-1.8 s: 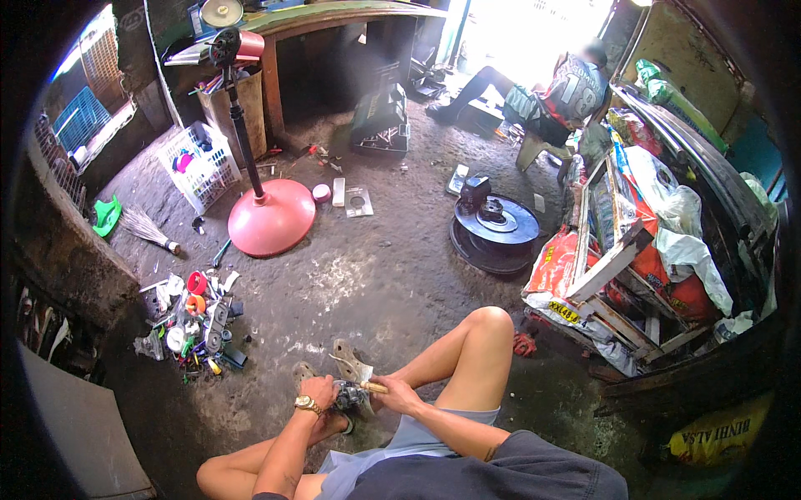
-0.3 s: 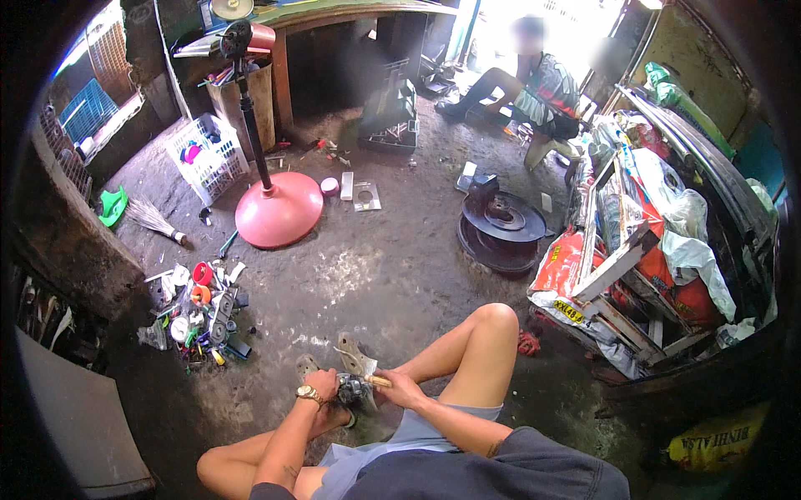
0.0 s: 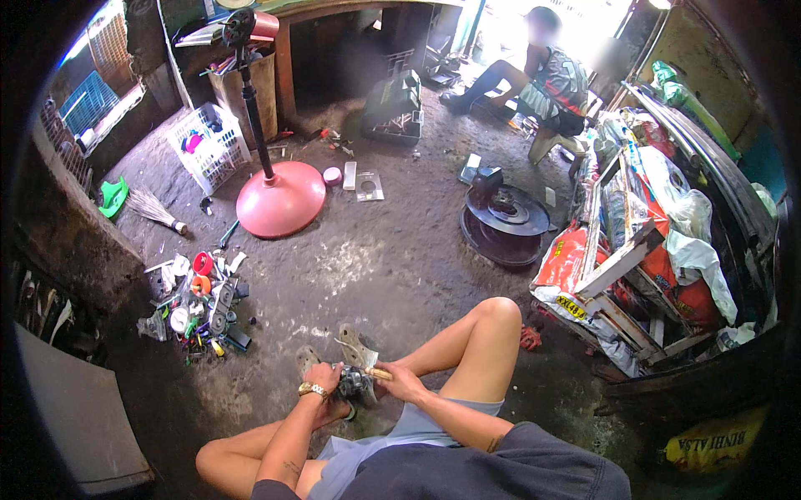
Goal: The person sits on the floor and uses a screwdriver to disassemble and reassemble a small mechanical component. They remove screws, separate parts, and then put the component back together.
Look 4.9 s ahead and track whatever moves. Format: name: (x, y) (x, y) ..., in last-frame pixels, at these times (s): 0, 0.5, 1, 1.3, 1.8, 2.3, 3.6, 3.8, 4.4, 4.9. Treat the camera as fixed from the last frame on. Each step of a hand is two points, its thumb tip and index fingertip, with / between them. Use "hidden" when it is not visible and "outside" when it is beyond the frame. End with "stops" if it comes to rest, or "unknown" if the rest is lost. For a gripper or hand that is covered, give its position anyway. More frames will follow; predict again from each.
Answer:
yellow-handled screwdriver: (378, 374) (381, 375) (381, 371) (392, 366) (387, 371) (371, 388) (374, 385) (372, 383) (392, 375) (384, 375)
motor end housing with gearbox: (355, 384) (361, 386) (364, 383) (372, 376) (365, 385) (352, 386) (362, 387) (361, 384) (364, 389) (360, 377)
copper-wound motor stator: (345, 380) (351, 382) (354, 378) (359, 368) (351, 372) (344, 372) (350, 374) (348, 371) (354, 380) (350, 374)
left hand: (341, 369)/(331, 373) (346, 370)/(335, 374) (346, 371)/(335, 375) (348, 372)/(340, 376) (354, 381)/(344, 384) (334, 379)/(330, 386) (347, 380)/(341, 386) (358, 383)/(354, 391) (367, 406)/(341, 359) (371, 387)/(332, 364)
right hand: (379, 382)/(376, 366) (381, 381)/(378, 366) (380, 381)/(377, 365) (385, 376)/(382, 362) (387, 376)/(383, 364) (373, 393)/(372, 382) (375, 391)/(373, 378) (375, 389)/(373, 377) (391, 377)/(393, 368) (382, 376)/(381, 366)

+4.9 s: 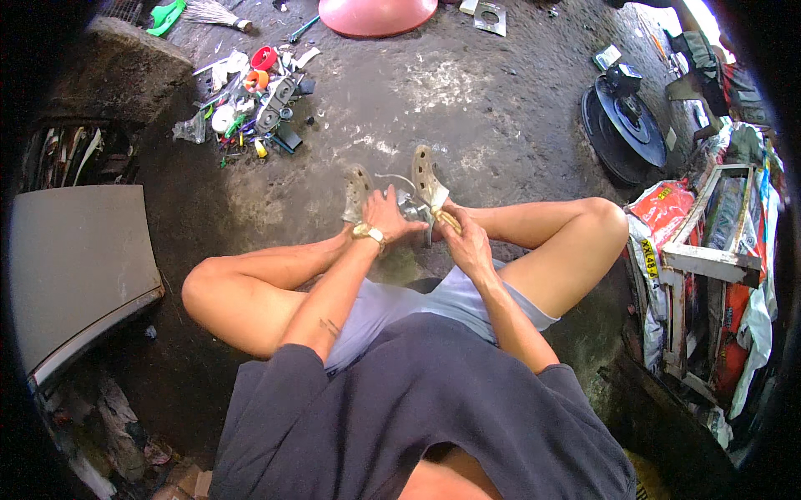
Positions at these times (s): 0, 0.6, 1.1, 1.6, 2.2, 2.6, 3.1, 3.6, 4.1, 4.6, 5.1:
yellow-handled screwdriver: (447, 220) (437, 218) (441, 221) (439, 218) (437, 213) (431, 204) (438, 199) (436, 201) (440, 200) (440, 202) (449, 202)
left hand: (425, 228)/(388, 186) (427, 232)/(389, 191) (430, 231)/(393, 191) (430, 231)/(393, 190) (427, 232)/(391, 192) (425, 228)/(394, 185) (422, 200)/(424, 194) (423, 199)/(425, 198) (426, 199)/(425, 197) stops
right hand: (445, 221)/(447, 208) (437, 222)/(440, 212) (438, 224)/(441, 214) (446, 220)/(443, 219) (437, 224)/(436, 208) (438, 219)/(431, 201) (441, 208)/(446, 198) (443, 206)/(447, 194) (446, 216)/(458, 203) (445, 209)/(451, 194) (450, 213)/(458, 192)

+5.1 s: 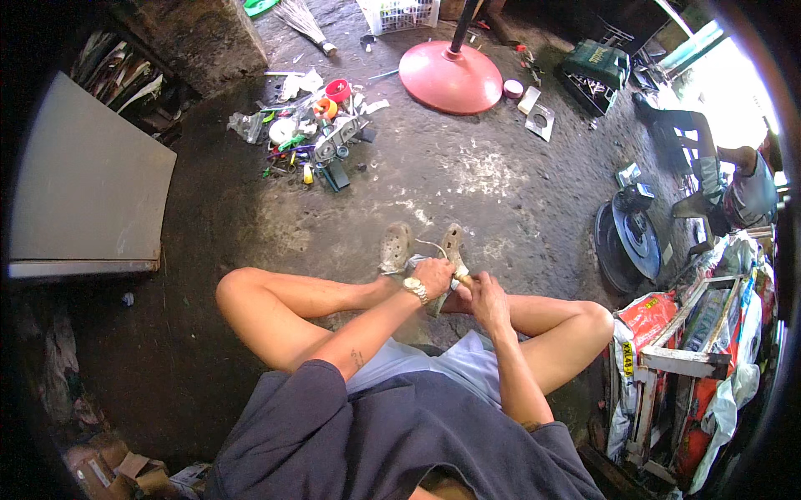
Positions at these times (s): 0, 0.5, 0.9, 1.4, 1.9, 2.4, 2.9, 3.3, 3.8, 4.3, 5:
yellow-handled screwdriver: (467, 281) (468, 275) (468, 281) (469, 278) (479, 272) (402, 243) (383, 243) (390, 248) stops
left hand: (448, 273)/(449, 272) (449, 270)/(452, 269) (449, 277)/(451, 277) (450, 273)/(451, 272) (445, 270)/(451, 263) (408, 245)/(402, 240) (388, 244)/(379, 241) (394, 249)/(384, 244) stops
right hand: (465, 291)/(476, 275) (476, 281)/(479, 276) (470, 282)/(473, 277) (474, 277)/(479, 273) (484, 273)/(487, 269) (447, 257)/(453, 257) (445, 260)/(448, 265) (445, 261)/(450, 268) (446, 259)/(453, 259) (448, 264)/(454, 265) (448, 278)/(457, 275)

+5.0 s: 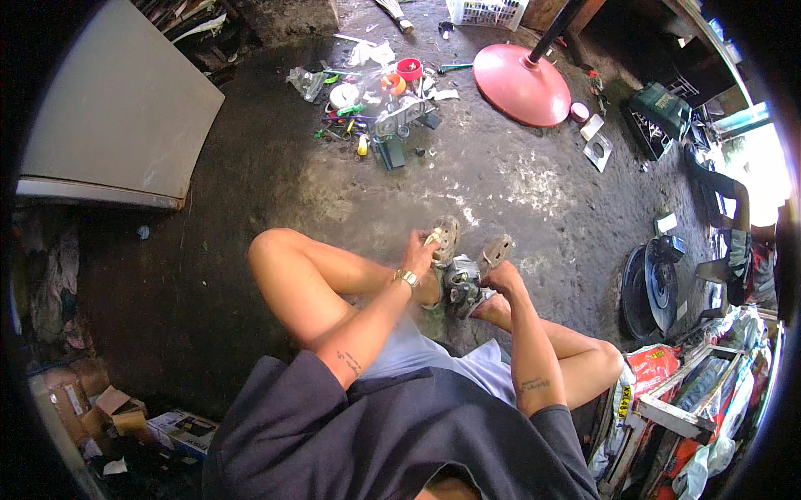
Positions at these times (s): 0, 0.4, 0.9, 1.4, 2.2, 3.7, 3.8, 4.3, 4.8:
yellow-handled screwdriver: (433, 237) (434, 236) (437, 237) (416, 226) (427, 185) (479, 203) stops
motor end housing with gearbox: (463, 291) (462, 289) (467, 287) (464, 284) (510, 241) (512, 224) (511, 224) (563, 277) (570, 280)
copper-wound motor stator: (463, 274) (464, 273) (466, 272) (464, 269) (496, 242) (495, 226) (494, 227) (488, 234) (503, 247)
motor end housing with rotor shaft: (463, 264) (463, 263) (464, 262) (464, 261) (486, 243) (485, 227) (485, 227) (462, 223) (450, 210)
left hand: (436, 241)/(427, 234) (438, 240)/(428, 231) (440, 240)/(430, 232) (422, 230)/(412, 226) (427, 197)/(423, 183) (486, 248)/(485, 207) (483, 247)/(485, 209) (453, 238)/(465, 205) (447, 233)/(444, 197)
right hand: (481, 281)/(490, 280) (478, 285)/(484, 288) (481, 273)/(487, 280) (496, 204)/(492, 210) (529, 236)/(545, 209) (519, 230)/(508, 206) (517, 231)/(508, 211) (570, 286)/(573, 265) (567, 295)/(579, 269)

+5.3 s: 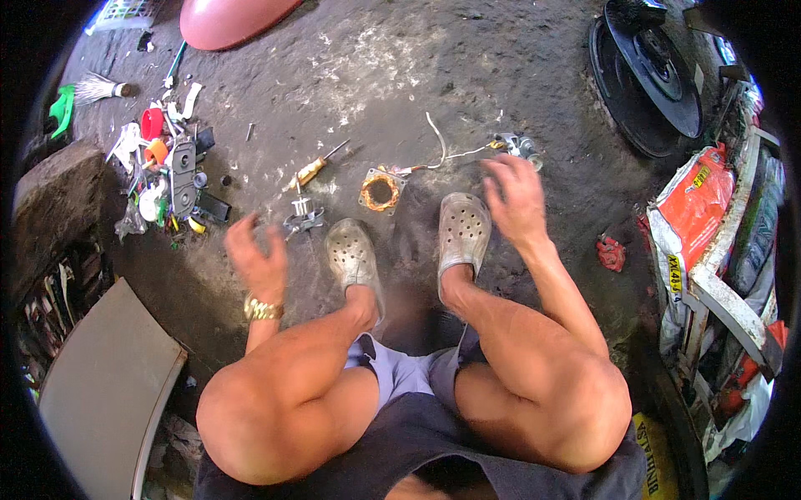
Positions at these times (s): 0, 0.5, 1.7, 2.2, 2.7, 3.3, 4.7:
motor end housing with gearbox: (518, 150) (518, 150) hidden (522, 192) (409, 178) (380, 167) (463, 165)
copper-wound motor stator: (380, 191) (376, 193) (356, 205) (370, 200) hidden hidden (272, 252)
left hand: (281, 232)/(248, 211) (384, 202)/(365, 168) (379, 212)/(350, 185) (384, 212)/(375, 178) (416, 224)/(395, 140) (388, 202)/(363, 122) (282, 257)/(253, 255)
right hand: (491, 185)/(489, 162) (432, 195)/(419, 176) (500, 167)/(501, 140) (509, 209)/(544, 175) (427, 230)/(434, 134) (400, 206)/(396, 134) (468, 181)/(480, 165)

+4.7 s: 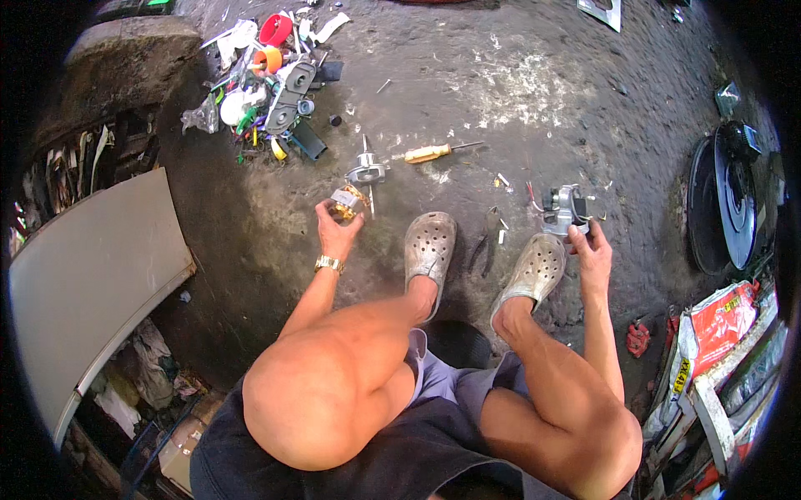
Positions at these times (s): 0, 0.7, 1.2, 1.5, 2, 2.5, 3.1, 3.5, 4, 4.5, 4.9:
yellow-handled screwdriver: (436, 151) (435, 147) (545, 92) hidden hidden hidden outside outside outside outside outside
motor end housing with gearbox: (567, 210) (370, 138) (281, 160) (500, 494) outside (547, 438) (155, 218) (173, 334) (222, 350) (243, 348) (232, 289)
copper-wound motor stator: (347, 203) hidden hidden hidden (368, 225) stops
left hand: (358, 213)/(328, 197) (324, 138)/(370, 118) (340, 210)/(209, 101) unknown
right hand: (570, 227)/(579, 217) (461, 172)/(459, 151) (531, 106)/(526, 87) (671, 459)/(565, 362) unknown

